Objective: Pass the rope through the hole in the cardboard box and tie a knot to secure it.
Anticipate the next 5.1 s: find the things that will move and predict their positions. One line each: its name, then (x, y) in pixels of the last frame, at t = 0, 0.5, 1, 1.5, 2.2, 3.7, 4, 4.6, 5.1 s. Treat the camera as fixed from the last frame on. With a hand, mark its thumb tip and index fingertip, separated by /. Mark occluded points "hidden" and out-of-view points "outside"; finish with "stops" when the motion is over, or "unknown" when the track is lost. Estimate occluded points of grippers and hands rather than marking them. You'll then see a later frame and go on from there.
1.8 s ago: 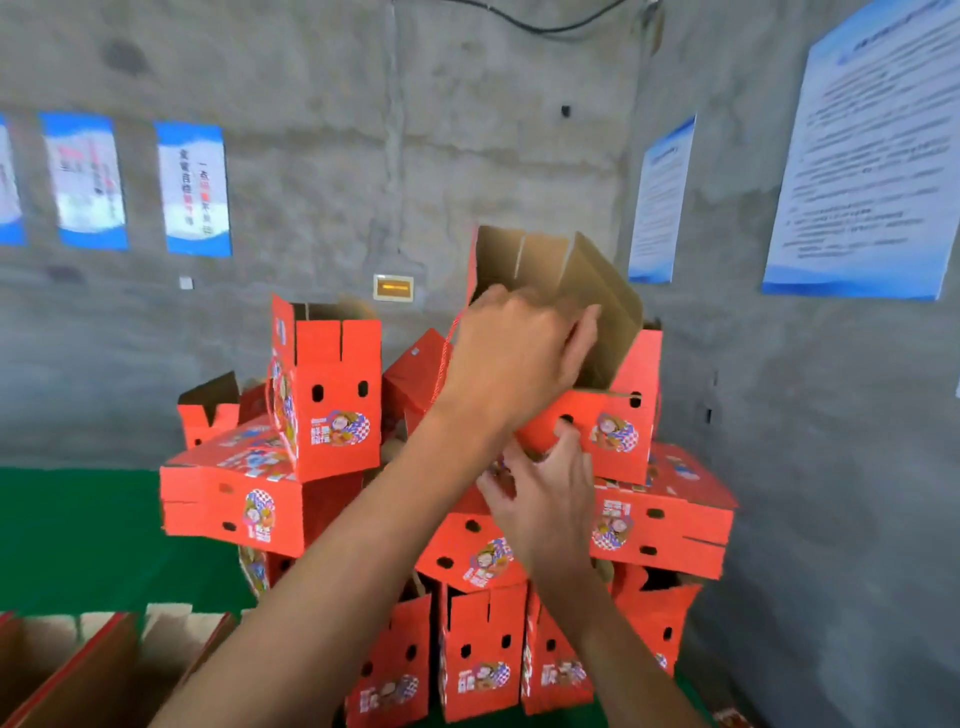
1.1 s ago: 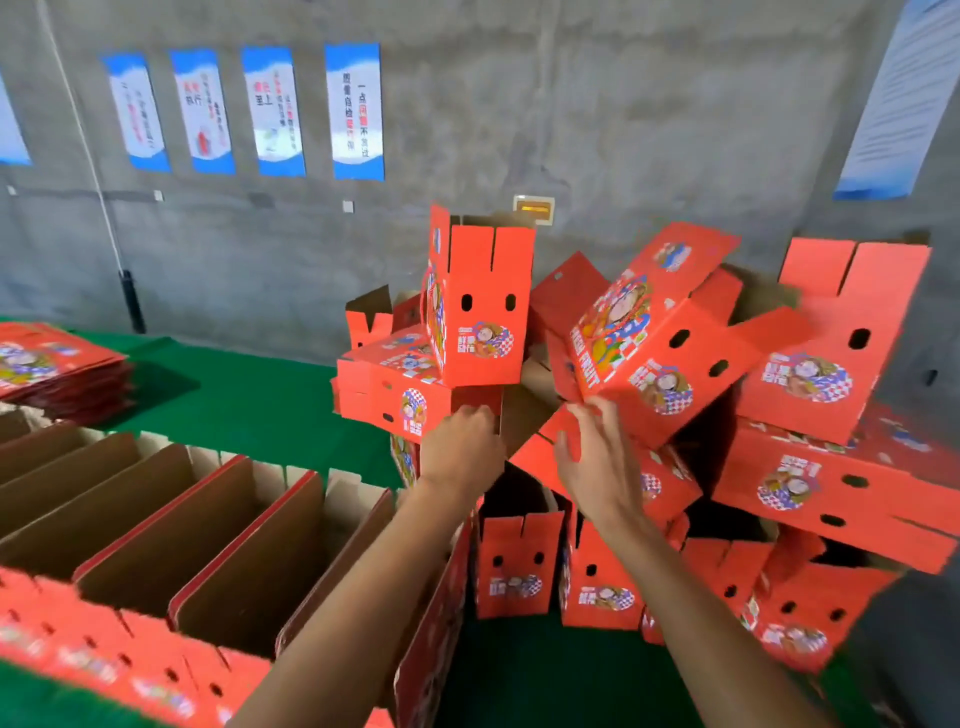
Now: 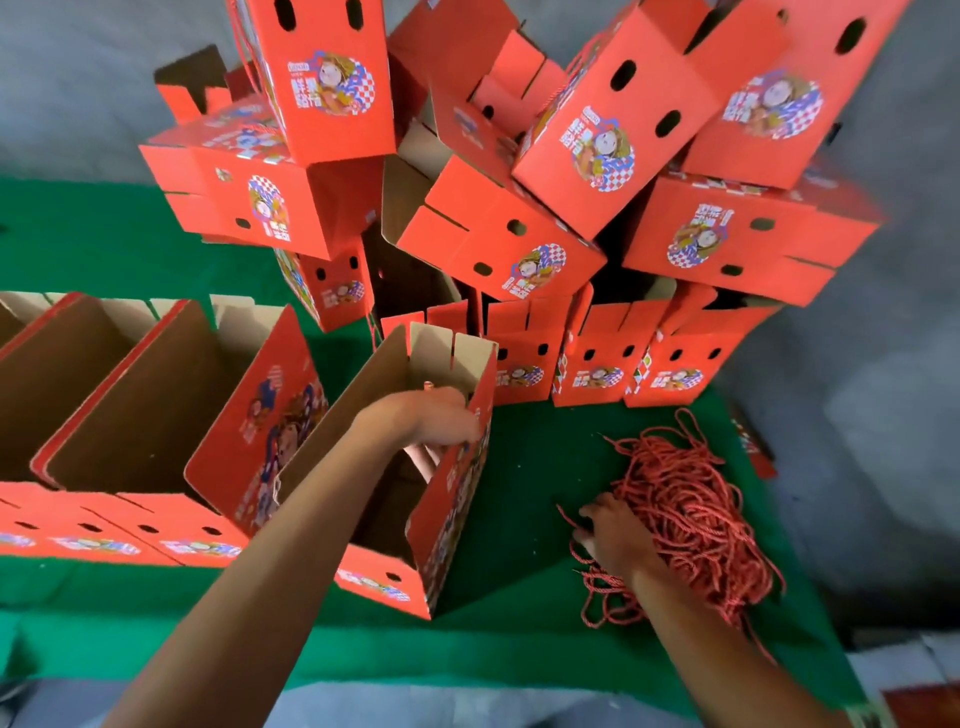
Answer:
red cardboard fruit box: (402, 480) (408, 476) (450, 485) (470, 496) (458, 489) (465, 484) (464, 482) (464, 483) (457, 478)
short red rope: (582, 537) (590, 602) (612, 511) (604, 528) (615, 511) (543, 520) (534, 518) hidden hidden
left hand: (466, 442)/(471, 446) (476, 409)/(476, 414) (496, 426)/(508, 431) (528, 416)/(523, 438) (516, 449)/(511, 440) (494, 462)/(488, 475) (482, 457)/(477, 471) (495, 447)/(495, 470) (498, 513)/(492, 508)
right hand: (572, 528)/(583, 509) (530, 519)/(539, 526) (524, 454)/(516, 459) (535, 451)/(524, 462) (532, 460)/(520, 459) (509, 582)/(519, 586) (502, 550)/(505, 574) (506, 519)/(495, 529) (506, 520)/(511, 536)

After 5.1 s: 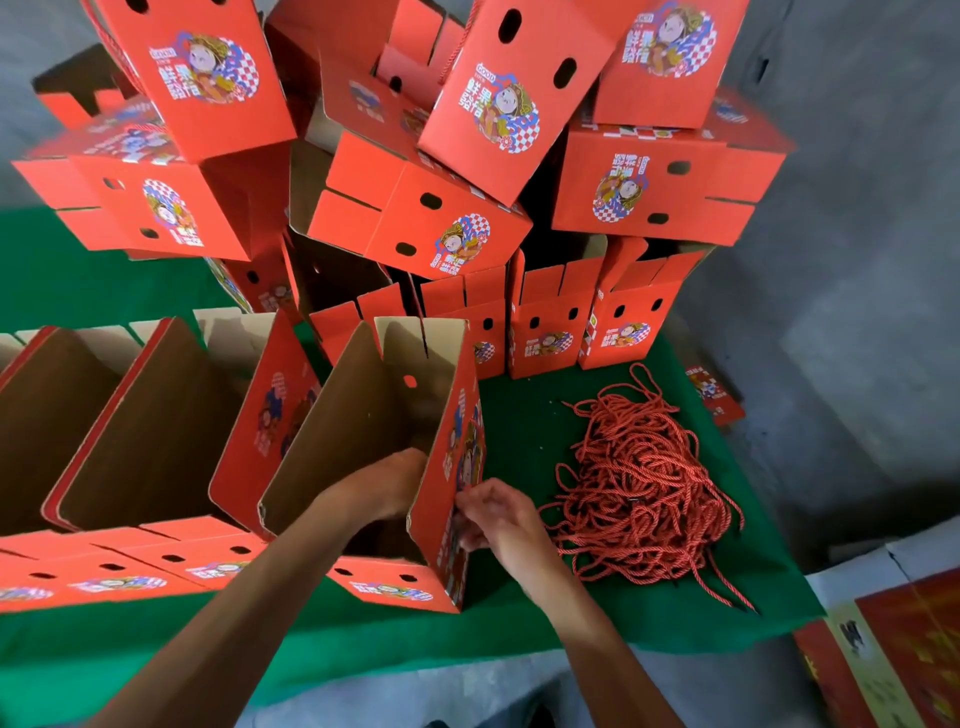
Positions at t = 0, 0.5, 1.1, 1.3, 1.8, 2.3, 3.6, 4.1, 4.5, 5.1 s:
red cardboard fruit box: (390, 465) (398, 466) (427, 464) (469, 460) (454, 493) (378, 500) (346, 516) (341, 516) (343, 513) (347, 506)
short red rope: hidden hidden hidden hidden hidden hidden (454, 517) (466, 508) (475, 503) (486, 495)
left hand: (447, 493)/(444, 490) (391, 435)/(411, 442) (357, 396)/(377, 396) (402, 392)/(410, 389) (487, 401)/(477, 397) (454, 423)/(441, 391) (398, 443)/(393, 451) (377, 376)/(423, 435) unknown
right hand: (457, 499)/(464, 514) (528, 535)/(537, 524) (502, 485)/(493, 495) (574, 481)/(563, 492) (590, 449)/(569, 455) (507, 461)/(493, 466) (436, 459)/(430, 463) (424, 448)/(420, 468) (447, 451)/(445, 445) (513, 525)/(532, 536)

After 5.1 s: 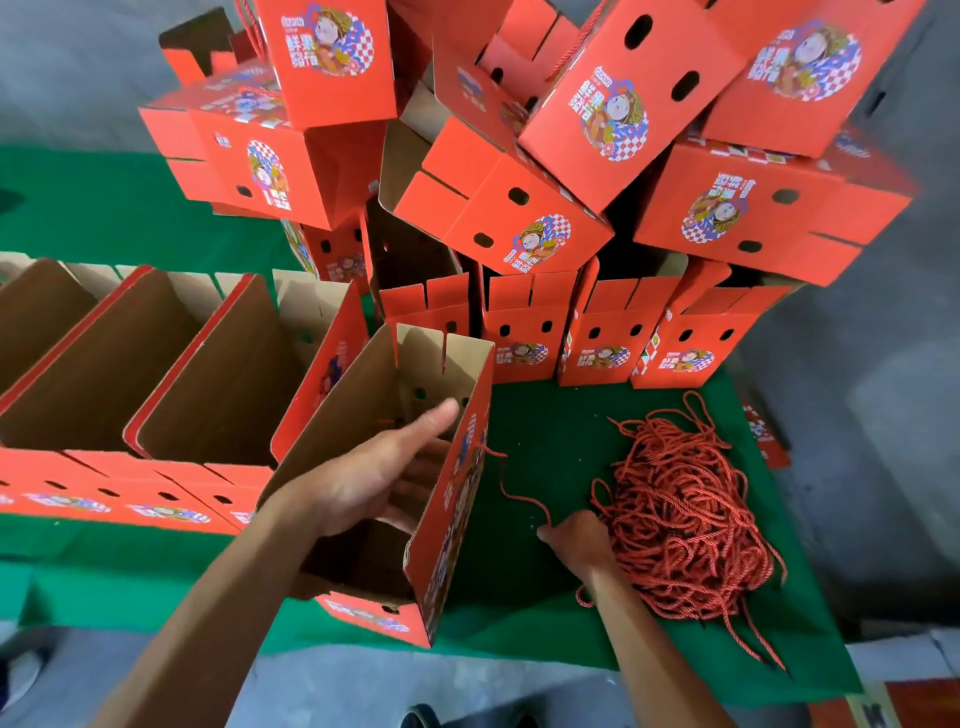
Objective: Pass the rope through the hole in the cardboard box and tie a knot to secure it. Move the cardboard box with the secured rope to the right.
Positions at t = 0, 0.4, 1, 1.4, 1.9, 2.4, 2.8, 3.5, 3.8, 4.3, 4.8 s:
red cardboard fruit box: (398, 483) (391, 481) (401, 464) (409, 462) (406, 466) (406, 455) (430, 405) (446, 408) (436, 418) (390, 252) outside
short red rope: (521, 497) (499, 475) (502, 445) (507, 442) (494, 439) hidden hidden hidden hidden hidden hidden
left hand: (453, 409)/(466, 456) (437, 449)/(446, 473) (471, 406)/(502, 456) (468, 485)/(495, 489) (456, 496)/(461, 472) (459, 474)/(454, 461) (510, 418)/(495, 440) (508, 381)/(497, 372) (530, 317)/(527, 304) outside outside
right hand: (542, 533)/(562, 547) (471, 529)/(474, 527) (482, 495)/(473, 500) (488, 500)/(484, 512) (478, 503)/(460, 519) (449, 546)/(462, 497) (490, 485)/(488, 493) (437, 527)/(426, 464) (411, 493)/(409, 414) (388, 335)/(381, 217) outside

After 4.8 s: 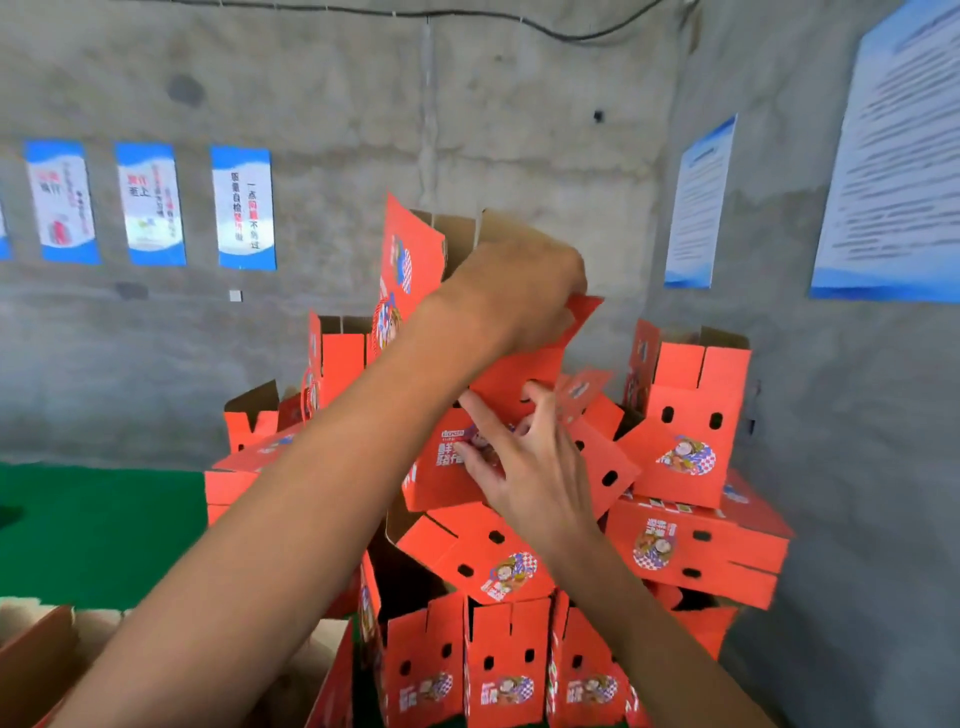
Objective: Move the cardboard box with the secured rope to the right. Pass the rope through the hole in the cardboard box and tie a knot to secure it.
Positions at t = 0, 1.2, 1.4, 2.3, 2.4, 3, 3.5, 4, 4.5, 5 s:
red cardboard fruit box: (473, 360) (512, 450) stops
red cardboard fruit box: (293, 683) outside outside outside outside outside outside outside outside outside
left hand: (563, 305)/(565, 295) outside outside outside outside outside (432, 711)/outside outside outside outside
right hand: (464, 445)/(465, 389) (594, 712)/(590, 697) outside outside outside outside outside outside outside outside

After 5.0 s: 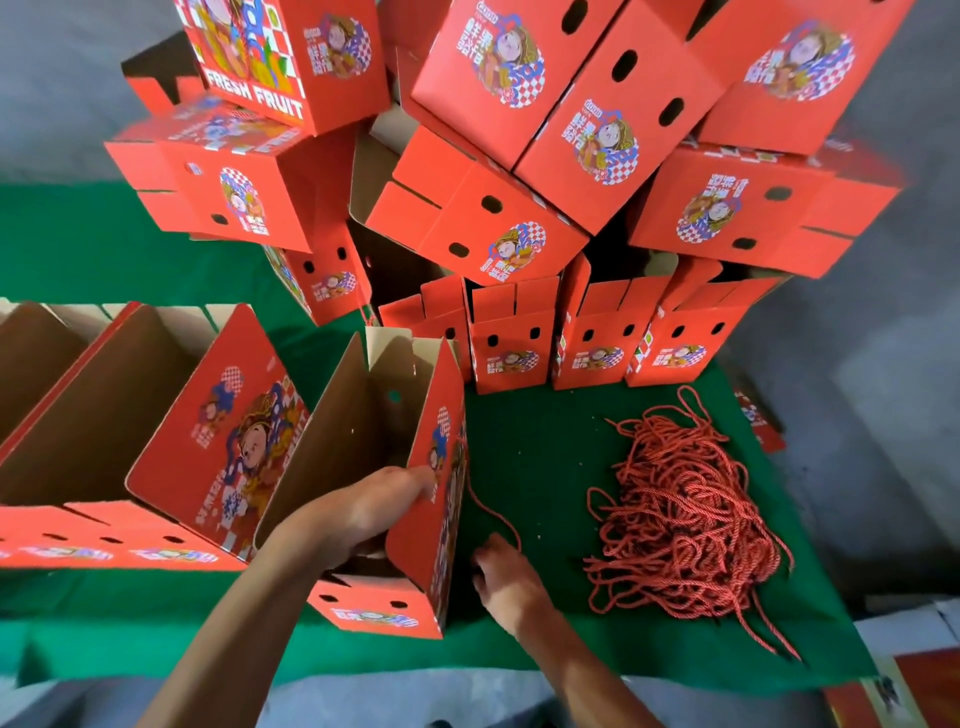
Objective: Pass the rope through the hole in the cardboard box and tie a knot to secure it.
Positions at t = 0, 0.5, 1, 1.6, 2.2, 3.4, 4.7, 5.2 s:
red cardboard fruit box: (378, 483) (402, 482) (407, 481) (417, 483) (421, 477) (439, 456) (433, 463) (429, 461)
short red rope: (498, 516) (477, 563) (485, 482) (498, 473) (509, 488) hidden hidden hidden
short red rope: hidden hidden hidden hidden hidden (600, 507) (606, 495) (541, 483)
left hand: (435, 474)/(433, 484) (451, 469)/(454, 475) (456, 462)/(458, 468) (467, 430)/(494, 480) (479, 519)/(478, 511) (470, 424)/(468, 414) (502, 380)/(519, 431) unknown
right hand: (480, 570)/(478, 561) (464, 529)/(472, 532) (486, 508)/(481, 516) (487, 506)/(480, 520) (521, 511)/(510, 520) (603, 523)/(601, 524) (518, 443)/(521, 445) (541, 503)/(550, 513)

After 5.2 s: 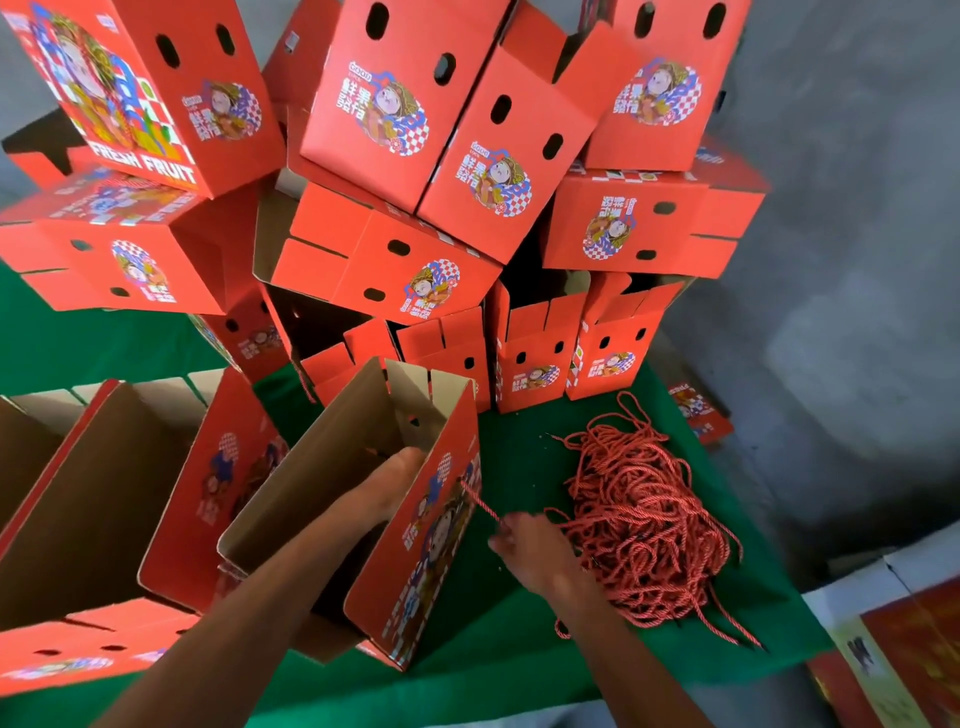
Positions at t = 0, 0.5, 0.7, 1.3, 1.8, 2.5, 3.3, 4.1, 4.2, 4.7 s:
red cardboard fruit box: (364, 515) (361, 513) (357, 510) (342, 508) (350, 506) (356, 505) (346, 505) (333, 459) (327, 414) outside
short red rope: (492, 513) (479, 518) (474, 544) (468, 534) (457, 514) (451, 506) (429, 488) hidden hidden hidden
right hand: (493, 535)/(505, 543) (493, 497)/(491, 491) (517, 529)/(528, 508) (424, 628)/(433, 624) (419, 551)/(415, 558) (415, 549)/(417, 573) (386, 613)/(406, 543) unknown

